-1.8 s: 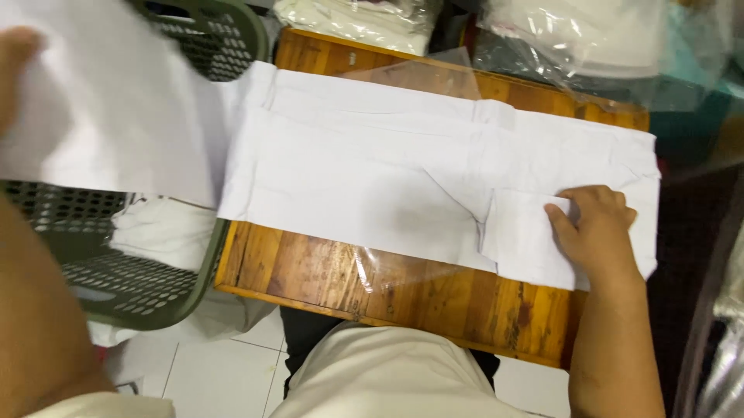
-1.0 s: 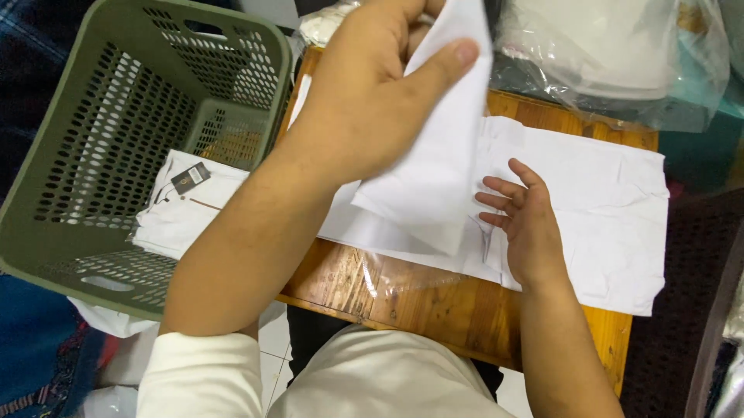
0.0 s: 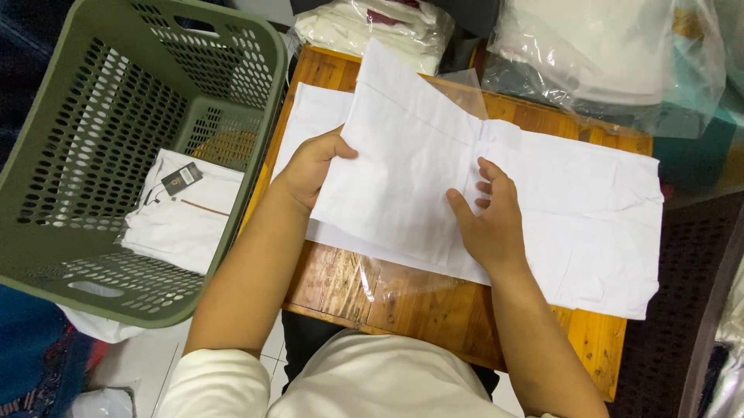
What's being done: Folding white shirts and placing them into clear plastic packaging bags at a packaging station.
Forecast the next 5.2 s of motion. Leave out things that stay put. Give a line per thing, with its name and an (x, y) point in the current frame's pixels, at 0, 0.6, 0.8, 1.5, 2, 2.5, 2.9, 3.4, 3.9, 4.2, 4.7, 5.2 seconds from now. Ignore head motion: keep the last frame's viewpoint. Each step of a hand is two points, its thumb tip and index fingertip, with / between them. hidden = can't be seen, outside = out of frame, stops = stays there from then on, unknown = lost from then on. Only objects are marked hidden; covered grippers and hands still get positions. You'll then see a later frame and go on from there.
white shirt with brown stripe and hang tag: (465, 192) (467, 198) (463, 191) (576, 229) (537, 217) (562, 211) (557, 222) (576, 225) (456, 206) (426, 210) (443, 216) (414, 215)
left hand: (351, 159)/(372, 127) (300, 152)/(272, 145) (305, 144)/(299, 135) (672, 156)/(649, 57) (471, 169)/(451, 138) (456, 188)/(451, 168) (484, 186)/(464, 178) (409, 165)/(437, 152) (287, 179)/(281, 170) (247, 178)/(241, 170) (317, 167)/(330, 94) (233, 157)/(268, 107)
right hand: (452, 192)/(481, 168) (382, 223)/(393, 186) (385, 222)/(397, 184) (689, 271)/(621, 178) (615, 218)/(602, 218) (648, 217)/(666, 204) (633, 229)/(645, 225) (453, 196)/(478, 126) (536, 216)/(591, 204) (540, 213)/(560, 203) (568, 216)/(577, 202) (556, 210)/(562, 191)

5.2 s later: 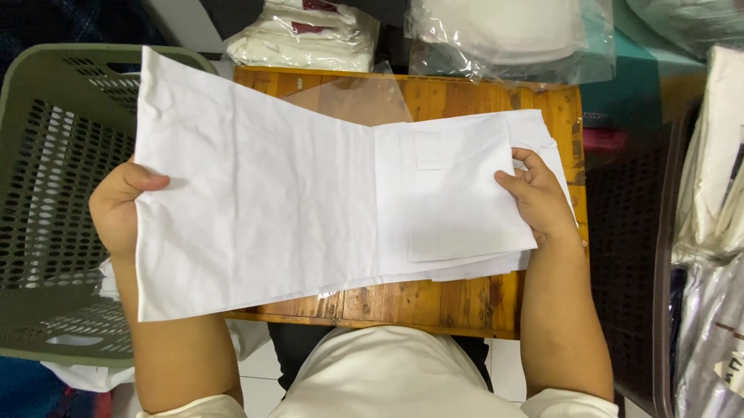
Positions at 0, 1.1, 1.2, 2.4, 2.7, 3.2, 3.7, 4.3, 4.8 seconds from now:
white shirt with brown stripe and hang tag: (360, 203) (430, 187) (467, 193) (469, 194) (465, 188) (463, 189) (459, 179) (561, 226) (518, 229)
clear plastic packaging bag: (355, 102) (355, 102) (355, 102) (355, 102) (355, 102) (355, 102) (355, 102) (355, 102) (368, 176)
left hand: (164, 179)/(195, 127) (359, 135)/(354, 141) (478, 122)/(444, 68) (390, 187)/(386, 164) (391, 184)/(374, 155) (387, 161)/(375, 156) (412, 161)/(405, 144) (500, 275)/(522, 245) (364, 191)/(354, 165)
right hand: (498, 173)/(502, 154) (468, 211)/(432, 168) (600, 263)/(506, 157) (558, 207)/(562, 200) (554, 201)/(562, 192) (553, 190)/(564, 182) (524, 188)/(552, 178) (561, 165)/(525, 161) (544, 180)/(513, 169)

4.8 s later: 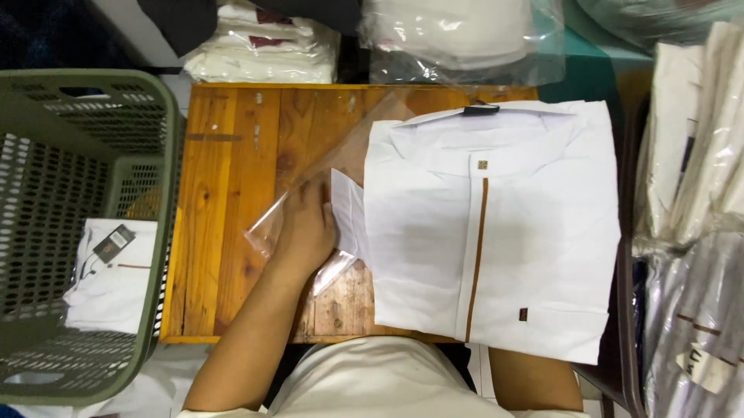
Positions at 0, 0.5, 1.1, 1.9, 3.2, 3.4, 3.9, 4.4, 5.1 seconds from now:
white shirt with brown stripe and hang tag: (488, 232) (441, 191) (425, 200) (412, 208) (410, 213) (413, 216) (412, 216) (419, 215) (421, 214)
clear plastic packaging bag: (331, 192) (294, 225) (289, 197) stops
left hand: (331, 206)/(319, 179) (288, 202)/(259, 190) (289, 236)/(278, 233) (334, 213)/(322, 189) (325, 195)/(322, 174) (383, 194)/(386, 165) (360, 207)/(353, 184) (355, 216)/(331, 201) (359, 207)/(330, 175)
right hand: (511, 181)/(482, 172) (501, 189)/(465, 178) (510, 150)/(459, 135) (462, 177)/(490, 169) (423, 181)/(423, 167) (411, 182)/(416, 165) (443, 180)/(473, 146) (460, 184)/(484, 179) (469, 194)/(479, 161)

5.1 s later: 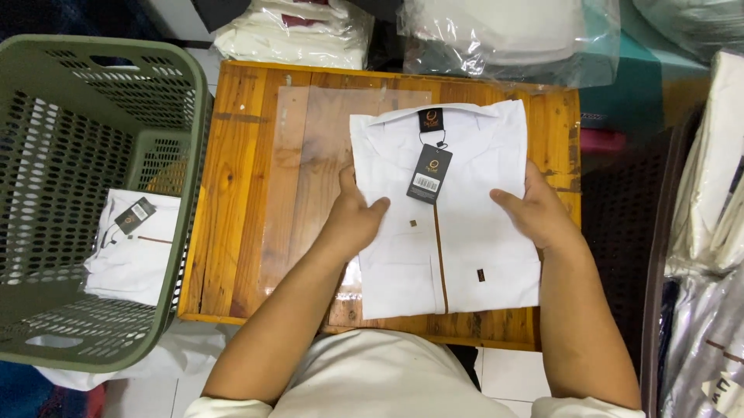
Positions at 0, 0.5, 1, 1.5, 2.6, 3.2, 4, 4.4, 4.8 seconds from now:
white shirt with brown stripe and hang tag: (445, 211) (450, 206) (483, 204) (496, 191) (514, 199) (444, 228) (469, 227) (468, 234) (473, 239)
clear plastic packaging bag: (320, 180) (320, 180) (344, 197) (339, 184) (320, 169) (297, 158) (310, 153) stops
left hand: (384, 199)/(356, 164) (435, 229)/(443, 164) (374, 296)/(378, 267) (377, 265)/(382, 248) (374, 234)/(375, 234) (351, 185)/(363, 171) (373, 202)/(374, 178) (363, 193)/(374, 169) (376, 198)/(377, 191)
right hand: (496, 195)/(510, 162) (425, 229)/(473, 168) (481, 205)/(502, 167) (500, 207)/(522, 166) (512, 224)/(538, 174) (491, 259)/(469, 209) (497, 266)/(502, 201) (501, 269)/(479, 203) (511, 280)/(485, 212)

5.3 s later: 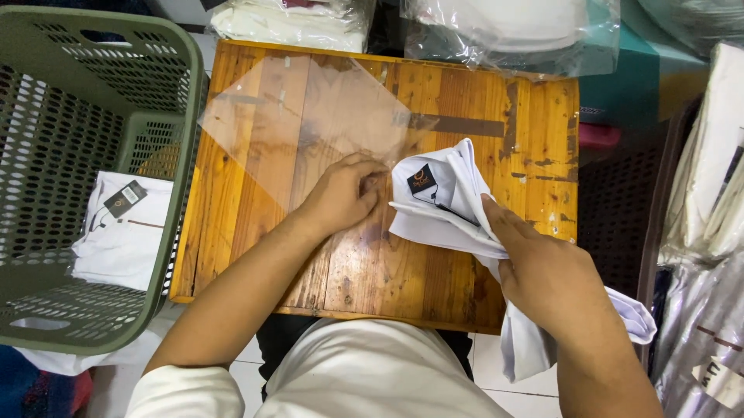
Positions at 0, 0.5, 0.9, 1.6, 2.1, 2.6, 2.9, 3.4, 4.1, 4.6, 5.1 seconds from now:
white shirt with brown stripe and hang tag: (479, 230) (472, 230) (461, 221) (448, 212) (437, 224) (416, 226) (395, 227) (379, 218) (378, 217) (386, 216) (386, 218)
clear plastic packaging bag: (312, 137) (321, 135) (332, 98) (386, 89) (396, 87) (399, 89) (381, 92) (378, 111) (363, 101) (374, 106) (383, 107)
left hand: (372, 190)/(388, 167) (370, 193)/(379, 166) (377, 214)/(383, 145) (361, 180)/(385, 131) (363, 182)/(396, 127) (388, 195)/(434, 173) (388, 196)/(439, 174) (289, 112)/(319, 112) (301, 94)/(351, 93) (302, 98)/(343, 97) (295, 147)/(325, 142)
right hand: (512, 262)/(488, 199) (505, 262)/(484, 204) (487, 254)/(477, 187) (470, 247)/(471, 182) (447, 255)/(414, 194) (430, 221)/(431, 171) (399, 211)/(411, 186) (380, 221)/(405, 185) (428, 200)/(453, 168) (473, 177)/(468, 169) (454, 174)/(476, 192)

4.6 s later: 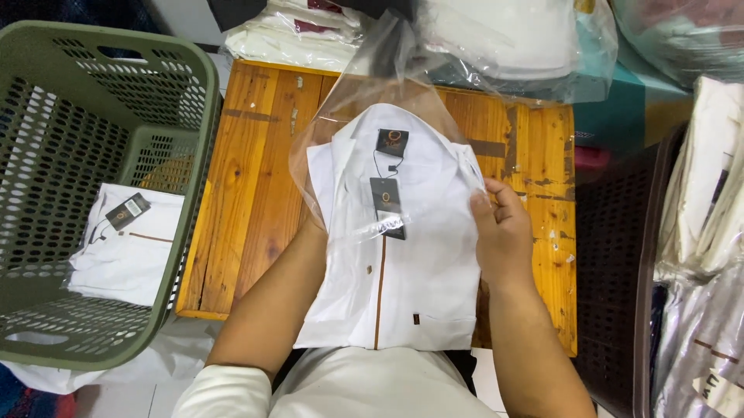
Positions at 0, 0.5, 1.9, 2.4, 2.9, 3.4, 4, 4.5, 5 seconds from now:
white shirt with brown stripe and hang tag: (395, 232) (393, 235) (388, 247) (388, 243) (377, 248) (380, 244) (376, 251) (371, 261) (375, 244)
clear plastic packaging bag: (386, 128) (392, 129) (388, 128) (386, 126) (372, 143) (378, 144) (372, 173) (369, 196) (374, 201)
left hand: (319, 119)/(356, 119) (305, 165)/(332, 161) (331, 195)/(349, 185) (347, 202)/(351, 172) (326, 231)/(340, 212) (333, 215)/(339, 220) (296, 209)/(325, 202) (289, 265)/(328, 263) (301, 254)/(327, 251)
right hand: (478, 197)/(473, 189) (461, 193)/(482, 211) (462, 194)/(455, 174) (428, 200)/(457, 171) (422, 238)/(443, 201) (417, 245)/(439, 203) (451, 223)/(438, 212) (453, 274)/(439, 260) (453, 268)/(443, 260)

